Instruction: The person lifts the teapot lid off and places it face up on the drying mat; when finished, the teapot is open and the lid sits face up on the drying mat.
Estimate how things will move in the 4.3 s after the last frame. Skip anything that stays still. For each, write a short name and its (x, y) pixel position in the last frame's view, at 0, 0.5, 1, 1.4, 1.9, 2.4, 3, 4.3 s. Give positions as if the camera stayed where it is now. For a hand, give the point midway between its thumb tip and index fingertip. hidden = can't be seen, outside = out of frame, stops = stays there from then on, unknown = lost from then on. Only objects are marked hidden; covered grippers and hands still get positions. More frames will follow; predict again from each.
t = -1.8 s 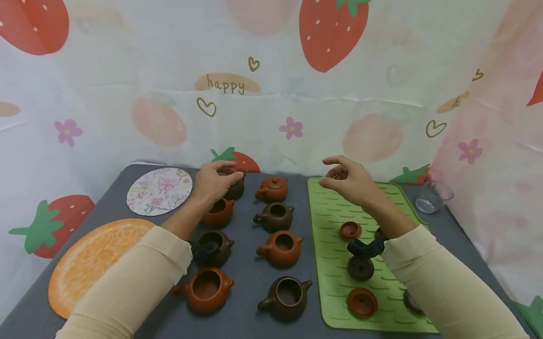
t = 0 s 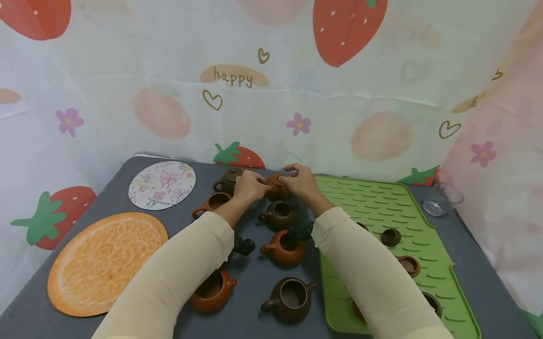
small red-brown clay teapot lid: (277, 179) (277, 178) (280, 177) (283, 174) (287, 168) (292, 165) (304, 163) (346, 168)
right hand: (277, 173) (275, 176) (279, 176) (282, 174) (287, 164) (290, 163) (297, 162) (335, 169)

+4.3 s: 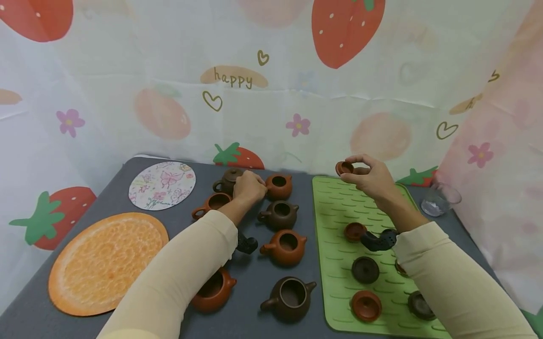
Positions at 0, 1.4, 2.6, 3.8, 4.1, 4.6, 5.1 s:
small red-brown clay teapot lid: (344, 169) (377, 196) (378, 211) stops
left hand: (263, 186) (264, 186) (264, 185) (235, 154) (225, 164) (221, 180) (222, 182)
right hand: (334, 169) (363, 193) (365, 207) (373, 182) (360, 178) (341, 165) (315, 154)

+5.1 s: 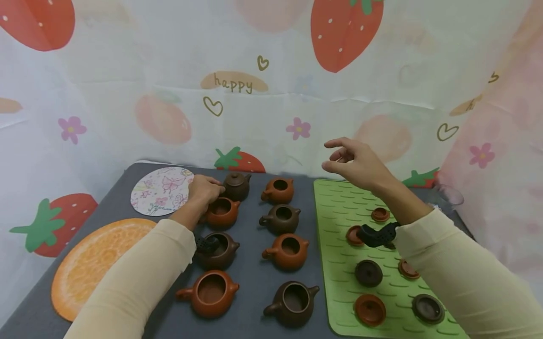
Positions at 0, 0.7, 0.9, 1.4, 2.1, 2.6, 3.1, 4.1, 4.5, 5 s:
dark brown clay teapot lid: (236, 178) (236, 178) (236, 178) (236, 178) (234, 179) (233, 179) (233, 178) (234, 174) (234, 173) (242, 167)
right hand: (315, 157) (264, 161) (257, 163) (244, 169) (233, 173) (231, 173) (234, 173) (237, 167) stops

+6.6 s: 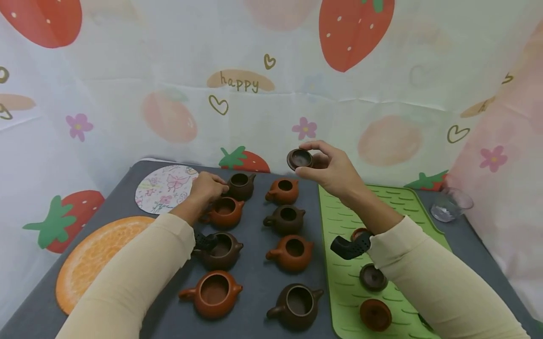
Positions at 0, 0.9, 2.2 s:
dark brown clay teapot lid: (300, 159) (338, 179) hidden
right hand: (293, 161) (328, 179) unknown

